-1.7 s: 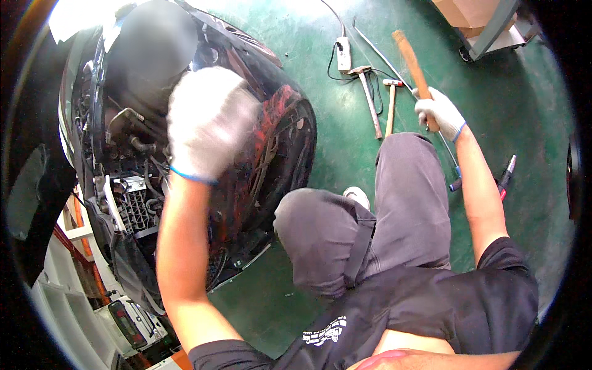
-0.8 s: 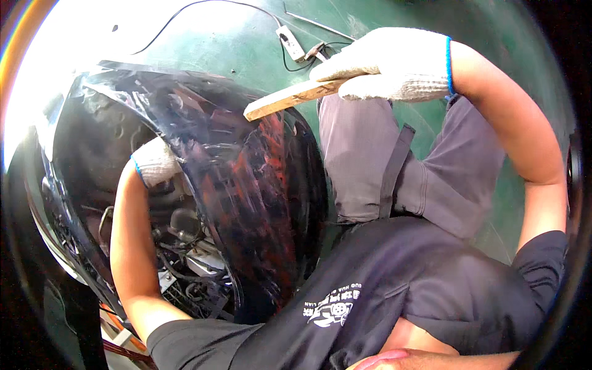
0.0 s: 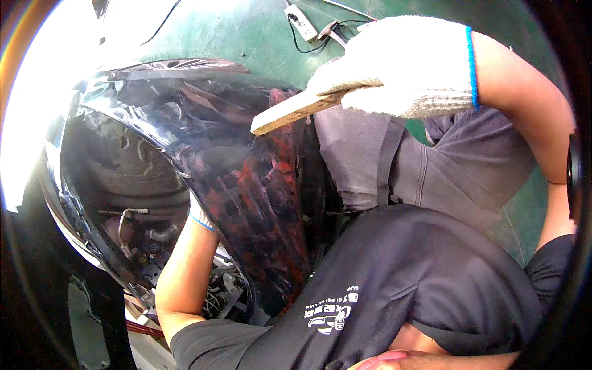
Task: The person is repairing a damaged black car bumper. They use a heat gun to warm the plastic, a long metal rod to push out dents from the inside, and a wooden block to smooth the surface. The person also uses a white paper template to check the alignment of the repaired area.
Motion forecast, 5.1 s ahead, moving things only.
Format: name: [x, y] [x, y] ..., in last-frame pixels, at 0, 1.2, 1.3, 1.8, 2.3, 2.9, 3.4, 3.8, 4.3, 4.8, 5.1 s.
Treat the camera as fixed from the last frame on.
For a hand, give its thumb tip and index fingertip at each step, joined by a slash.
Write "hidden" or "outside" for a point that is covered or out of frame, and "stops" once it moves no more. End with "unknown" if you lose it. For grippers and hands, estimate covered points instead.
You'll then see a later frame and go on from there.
flat wooden stick: [313, 103] [298, 79] [307, 94] [298, 107] [300, 120] [292, 113] [286, 153] [297, 137] [306, 88] [302, 64] [305, 117]
right hand: [356, 101]/[323, 85] [348, 76]/[313, 61] [361, 89]/[325, 74] [347, 105]/[313, 96] [361, 123]/[336, 104] [351, 109]/[315, 88] [356, 148]/[314, 132] [363, 140]/[324, 120] [361, 91]/[328, 75] [335, 76]/[313, 64] [346, 122]/[336, 116]

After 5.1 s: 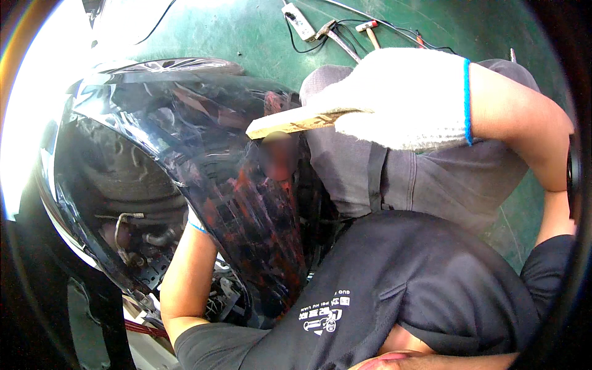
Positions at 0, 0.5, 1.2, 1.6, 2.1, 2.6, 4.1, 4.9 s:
flat wooden stick: [307, 118] [330, 15] [325, 27] [313, 23] [318, 29] [325, 30] stops
left hand: [207, 152]/[232, 147] [155, 147]/[182, 136] [310, 180]/[265, 151] [274, 158]/[216, 135] [296, 109]/[250, 84] [311, 162]/[276, 119] [218, 117]/[162, 101] [297, 200]/[245, 206]
right hand: [350, 127]/[339, 119] [376, 25]/[358, 17] [354, 21]/[334, 19] [336, 19]/[318, 18] [341, 25]/[325, 24] [347, 25]/[331, 23] [352, 25]/[333, 24] [353, 18]/[337, 18]

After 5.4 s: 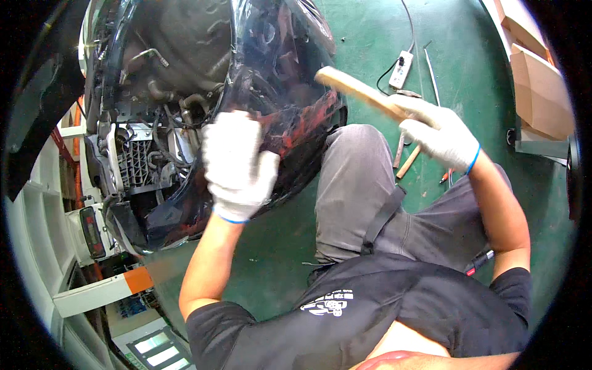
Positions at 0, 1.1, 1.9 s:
flat wooden stick: [375, 98] [316, 133] [367, 64]
left hand: [268, 155]/[255, 121] [246, 76]/[262, 75] [235, 91]/[234, 71]
right hand: [405, 127]/[396, 104] [340, 157]/[335, 123] [389, 86]/[382, 71]

